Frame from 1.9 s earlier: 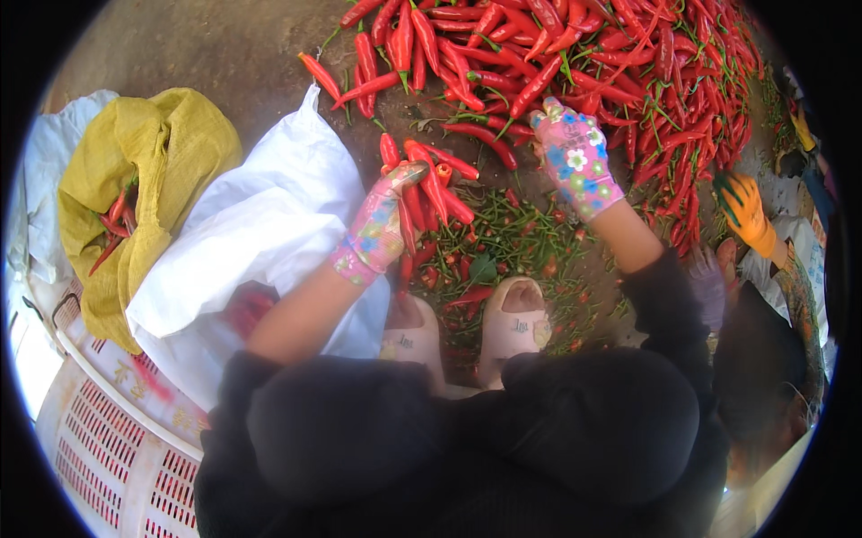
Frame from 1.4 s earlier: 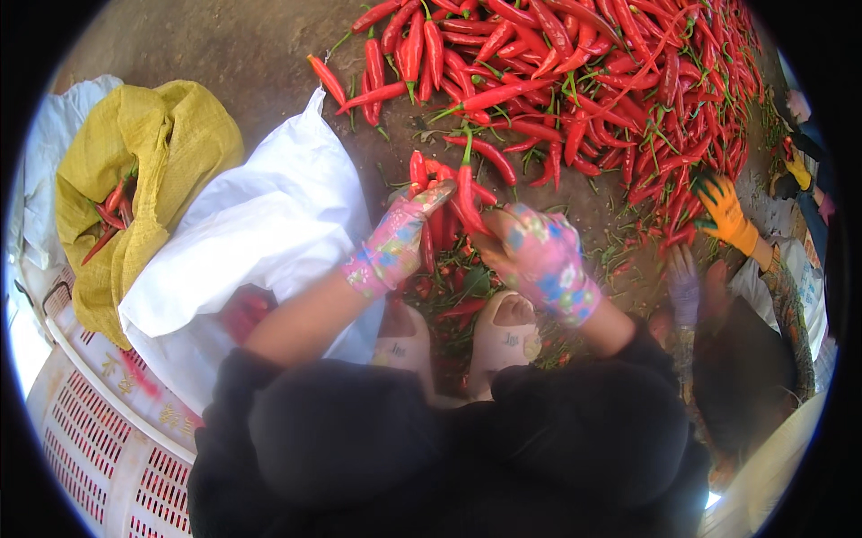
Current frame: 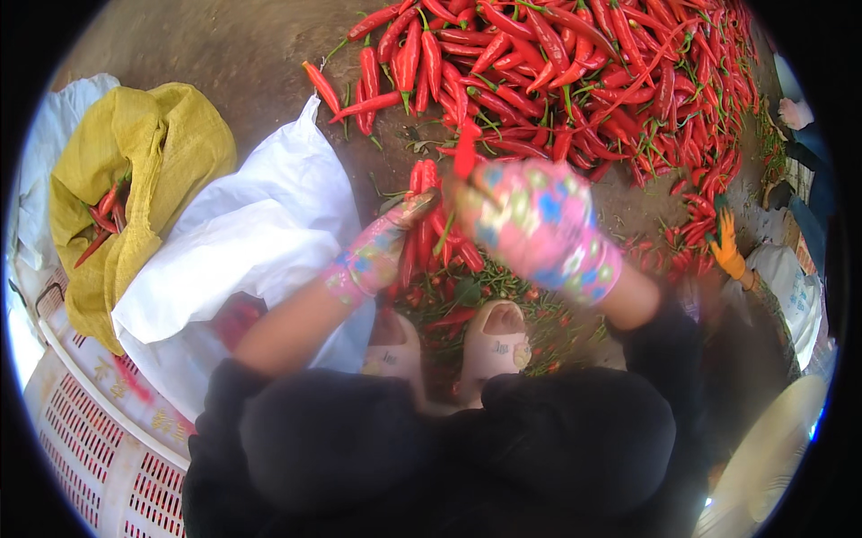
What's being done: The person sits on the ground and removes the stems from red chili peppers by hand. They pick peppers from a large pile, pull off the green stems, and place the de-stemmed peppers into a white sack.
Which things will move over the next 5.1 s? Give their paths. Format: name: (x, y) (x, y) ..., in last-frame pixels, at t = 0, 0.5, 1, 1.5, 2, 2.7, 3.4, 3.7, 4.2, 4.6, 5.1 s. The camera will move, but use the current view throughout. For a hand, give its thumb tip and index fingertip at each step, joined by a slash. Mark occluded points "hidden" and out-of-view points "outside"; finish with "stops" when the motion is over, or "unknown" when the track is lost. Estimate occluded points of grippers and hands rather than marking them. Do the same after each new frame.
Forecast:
bunch of red chili peppers: (428, 226) (426, 213) (284, 324) (225, 316) stops
red chili pepper: (466, 148) (443, 161) hidden hidden hidden hidden hidden hidden hidden hidden hidden
curved red chili pepper: (482, 164) (482, 164) (482, 164) (482, 164) (486, 261) (416, 171) (459, 197) (459, 204) (458, 210) (455, 209) (432, 183)
red chili pepper: hidden hidden hidden hidden (513, 152) (513, 147) (494, 207) (496, 215) (492, 220) (491, 221) (450, 195)
left hand: (424, 188)/(451, 189) (425, 197)/(454, 195) (274, 345)/(300, 295) (230, 357)/(246, 320) (440, 257)/(472, 236) (441, 175)/(451, 166) (488, 218)/(503, 198) (485, 224)/(496, 204) (479, 233)/(490, 212) (478, 231)/(490, 210) (464, 210)/(466, 196)
right hand: (482, 212)/(462, 186) (467, 252)/(460, 241) (531, 236)/(532, 230) (507, 210)/(521, 195) (501, 271)/(514, 269) (532, 180)/(541, 155) (505, 218)/(523, 196) (516, 220)/(522, 193) (521, 225)/(510, 180) (527, 238)/(513, 193) (525, 155)/(535, 134)

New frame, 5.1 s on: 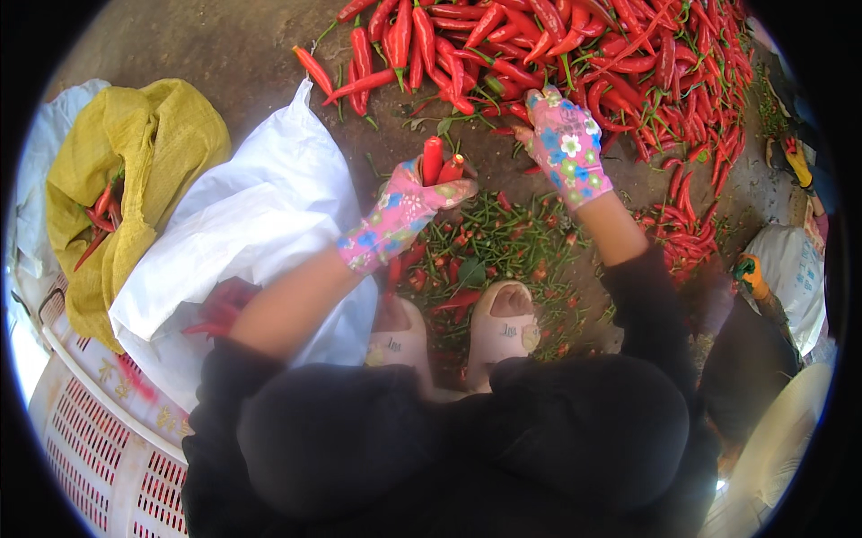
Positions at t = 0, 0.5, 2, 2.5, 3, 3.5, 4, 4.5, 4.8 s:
curved red chili pepper: (431, 161) (469, 173) hidden hidden hidden hidden hidden hidden hidden
red chili pepper: (450, 172) (482, 184) hidden hidden hidden hidden hidden hidden hidden
red chili pepper: (524, 114) (510, 185) hidden hidden hidden hidden hidden hidden hidden
bunch of red chili peppers: hidden hidden (442, 188) (435, 204) (440, 206) (444, 185) (468, 209) (498, 242) (451, 194)
left hand: (465, 186)/(467, 173) (493, 203)/(499, 173) (458, 218)/(460, 185) (453, 229)/(460, 207) (465, 240)/(467, 212) (465, 214)/(469, 190) (486, 235)/(493, 213) (494, 264)/(507, 247) (471, 221)/(469, 195)
right hand: (526, 130)/(535, 108) (523, 185)/(521, 167) (485, 222)/(491, 195) (482, 232)/(493, 210) (489, 229)/(494, 216) (547, 189)/(567, 176) (557, 142)/(576, 137) (549, 202)/(533, 213) (560, 178)/(564, 176)

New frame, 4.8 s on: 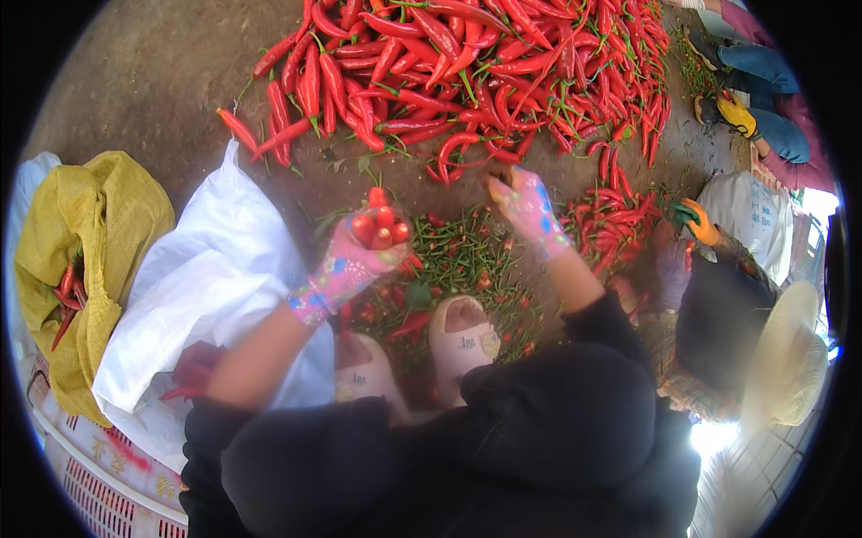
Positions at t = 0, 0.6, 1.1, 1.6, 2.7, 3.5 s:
bunch of red chili peppers: (380, 226) (366, 217) (348, 187) (383, 203) (455, 168) (472, 193)
hooked red chili pepper: (450, 148) (450, 148) (445, 178) hidden hidden hidden
left hand: (403, 248)/(397, 223) (397, 239)/(391, 208) (381, 208)/(378, 176) (399, 213)/(388, 200) (478, 170)/(502, 134) (479, 190)/(493, 173)
right hand: (485, 188)/(489, 185) (496, 161)/(486, 154) (475, 172)/(469, 166) (424, 201)/(422, 178) (550, 131)/(537, 135) (575, 241)/(565, 214)

